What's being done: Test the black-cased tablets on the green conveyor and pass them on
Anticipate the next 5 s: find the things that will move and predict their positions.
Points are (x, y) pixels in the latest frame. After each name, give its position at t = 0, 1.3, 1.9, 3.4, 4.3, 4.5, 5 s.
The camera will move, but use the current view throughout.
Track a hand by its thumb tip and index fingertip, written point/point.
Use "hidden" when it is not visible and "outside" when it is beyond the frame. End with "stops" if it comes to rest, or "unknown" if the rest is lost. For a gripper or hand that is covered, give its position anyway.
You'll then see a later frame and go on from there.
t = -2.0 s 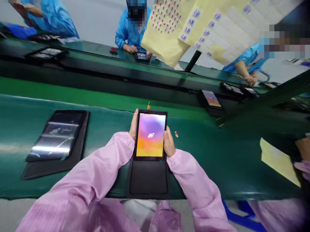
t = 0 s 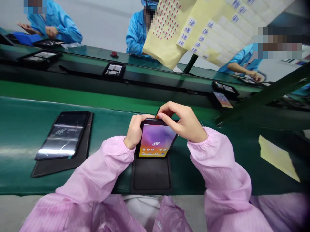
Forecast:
black tablet with colourful screen: (155, 139) (155, 146) (156, 144) (150, 126) (148, 113) (147, 110) (147, 109)
small orange test card: (156, 117) hidden hidden hidden (186, 146) stops
right hand: (159, 115)/(159, 118) (163, 128)/(162, 133) (162, 125)/(163, 126) (183, 136)/(196, 130) (134, 127)/(152, 108) (126, 135)/(144, 116) (141, 130)/(156, 112)

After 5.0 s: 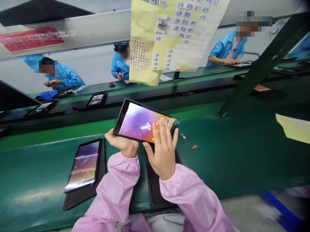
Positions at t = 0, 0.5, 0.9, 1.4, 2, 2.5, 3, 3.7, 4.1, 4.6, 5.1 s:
black tablet with colourful screen: (145, 124) (145, 124) (145, 124) (146, 124) (147, 124) (150, 127) (152, 132) (166, 172) (173, 157) (159, 105) (159, 105)
black foam tray: (162, 180) (162, 180) (162, 180) (162, 180) (162, 180) (162, 180) (162, 180) (162, 180) (169, 162) (161, 109) (161, 109)
black tablet with glossy film: (84, 165) (84, 165) (84, 165) (84, 165) (84, 165) (84, 165) (84, 165) (84, 165) (84, 165) (83, 165) (143, 156)
flat black foam tray: (87, 181) (87, 181) (87, 181) (87, 181) (87, 181) (87, 181) (87, 181) (87, 181) (87, 181) (89, 178) (154, 169)
right hand: (144, 143)/(152, 124) (134, 157)/(146, 135) (137, 162)/(143, 142) (126, 145)/(136, 122) (147, 150)/(145, 133) (150, 160)/(146, 139) (166, 166)/(160, 150) (193, 191)/(191, 168) unknown

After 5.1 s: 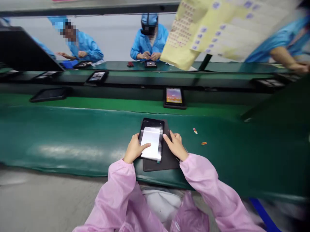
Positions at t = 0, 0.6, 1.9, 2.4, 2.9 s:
black tablet with glossy film: (152, 139) (163, 133) (167, 135) (176, 129) (178, 129)
flat black foam tray: (161, 152) (165, 159) stops
small orange test card: (204, 144) (204, 144) (204, 144) (211, 143) (211, 120)
right hand: (162, 136)/(168, 131) (167, 151)/(181, 127) (164, 155)/(184, 131) (205, 139)/(208, 139) (215, 120)/(216, 120)

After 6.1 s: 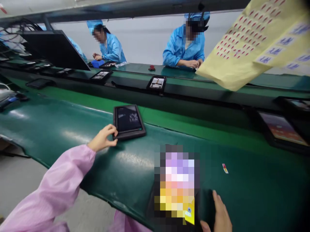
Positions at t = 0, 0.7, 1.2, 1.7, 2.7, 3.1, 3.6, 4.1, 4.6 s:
black tablet with glossy film: (177, 186) (177, 186) (177, 186) (184, 186) (184, 185) (184, 184) (194, 186) (215, 215) (208, 212)
dark-screened tablet in black tray: (129, 121) (114, 165) (113, 167) (109, 166) stops
small orange test card: hidden hidden hidden (178, 149) (178, 149) (178, 149) (193, 149) (230, 204) hidden
left hand: (116, 137)/(115, 135) (84, 204)/(87, 196) (115, 214)/(106, 172) (183, 227)/(166, 188) (177, 215)/(170, 181) (173, 164)/(169, 151) (172, 155)/(178, 147) (186, 187)/(201, 182) (180, 189)/(195, 182)

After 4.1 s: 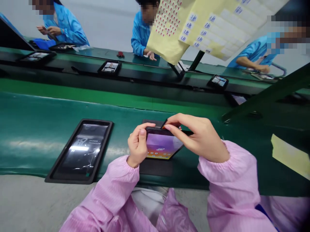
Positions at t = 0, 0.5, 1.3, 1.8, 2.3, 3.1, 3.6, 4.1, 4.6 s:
black tablet with glossy film: (162, 143) (154, 143) (153, 142) (153, 141) (154, 143) (161, 134) (160, 142) (155, 133) (193, 95)
flat black foam tray: (156, 158) (156, 158) (156, 158) (156, 158) (156, 158) (156, 158) (156, 158) (155, 135) (194, 99)
small orange test card: (164, 127) hidden hidden hidden hidden (171, 109) (181, 129) (188, 144) (188, 144)
left hand: (142, 130)/(153, 126) (138, 131)/(148, 126) (138, 131)/(148, 125) (138, 131)/(149, 125) (138, 131)/(149, 125) (142, 125)/(152, 132) (144, 136)/(142, 127) (152, 153)/(142, 134) (155, 109)/(143, 100)
right hand: (168, 125)/(166, 126) (160, 127)/(160, 133) (158, 129)/(160, 132) (159, 127)/(161, 130) (160, 131)/(162, 131) (171, 104)/(173, 101) (186, 138)/(190, 133) (162, 153)/(165, 139) (160, 118)/(165, 110)

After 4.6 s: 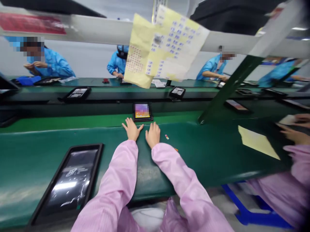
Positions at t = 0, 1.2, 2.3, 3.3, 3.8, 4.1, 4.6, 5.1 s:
dark-screened tablet in black tray: (6, 117) (6, 117) (6, 117) (6, 117) (6, 117) (6, 117) (38, 110) (18, 125)
left hand: (141, 123)/(130, 117) (143, 133)/(143, 131) (144, 134)/(144, 132) (142, 134)/(145, 132) (108, 117)/(109, 112) (62, 114)/(57, 116) (63, 123)/(55, 122) (12, 144)/(11, 144)
right hand: (147, 130)/(150, 123) (143, 137)/(142, 134) (143, 137)/(142, 134) (144, 137)/(142, 135) (143, 138)/(141, 136) stops

